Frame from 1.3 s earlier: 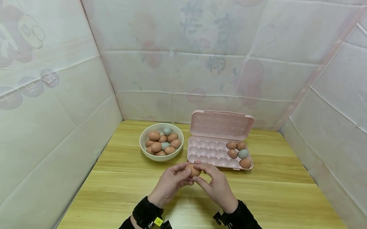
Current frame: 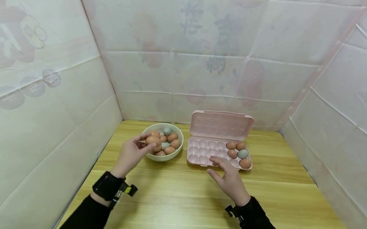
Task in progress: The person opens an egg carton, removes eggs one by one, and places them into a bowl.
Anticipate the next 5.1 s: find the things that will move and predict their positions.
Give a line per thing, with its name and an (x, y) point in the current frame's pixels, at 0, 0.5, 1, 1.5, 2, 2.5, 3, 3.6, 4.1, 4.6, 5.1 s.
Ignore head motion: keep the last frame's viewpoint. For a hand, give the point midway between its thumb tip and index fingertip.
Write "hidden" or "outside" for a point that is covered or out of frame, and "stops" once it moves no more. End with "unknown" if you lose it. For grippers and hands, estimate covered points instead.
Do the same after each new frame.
brown egg: (153, 141) (147, 135) (148, 138) (149, 140) (148, 140) stops
brown egg: (232, 153) (232, 153) (232, 153) (232, 153) (232, 153) (232, 153) (232, 153) (232, 153) (230, 153) (231, 150) (229, 144)
left hand: (151, 141) (145, 134) (147, 139) (147, 142) (147, 143) (146, 142) (163, 153) (179, 175) (182, 180) (180, 179) (178, 174)
right hand: (208, 167) (220, 162) (228, 159) (232, 158) (233, 154) (233, 152) (230, 151) (228, 152) (230, 153) (229, 149) (227, 144)

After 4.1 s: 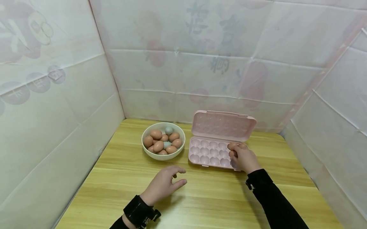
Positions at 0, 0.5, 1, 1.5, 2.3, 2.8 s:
brown egg: (232, 154) (233, 151) (231, 145) (217, 146) (200, 160) (200, 162)
left hand: (183, 179) (182, 178) (180, 173) (184, 163) (198, 163) (199, 165)
right hand: (231, 154) (231, 150) (229, 144) (218, 146) (201, 157) (199, 159)

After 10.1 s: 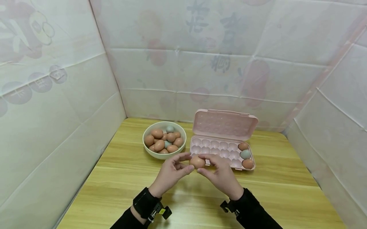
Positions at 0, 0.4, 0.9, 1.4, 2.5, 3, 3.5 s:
brown egg: (197, 162) (194, 165) (193, 166) (190, 163) (174, 138) (179, 140) hidden
left hand: (190, 161) (193, 165) (192, 166) (189, 164) (175, 142) (170, 145) unknown
right hand: (196, 165) (193, 169) (192, 169) (196, 169) (215, 162) (219, 162) unknown

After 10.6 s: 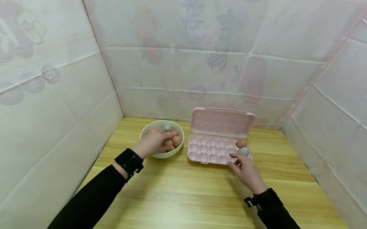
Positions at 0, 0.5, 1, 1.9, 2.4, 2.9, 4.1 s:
right hand: (227, 162) (231, 159) (239, 154) (244, 147) (243, 148) (240, 151) (241, 153)

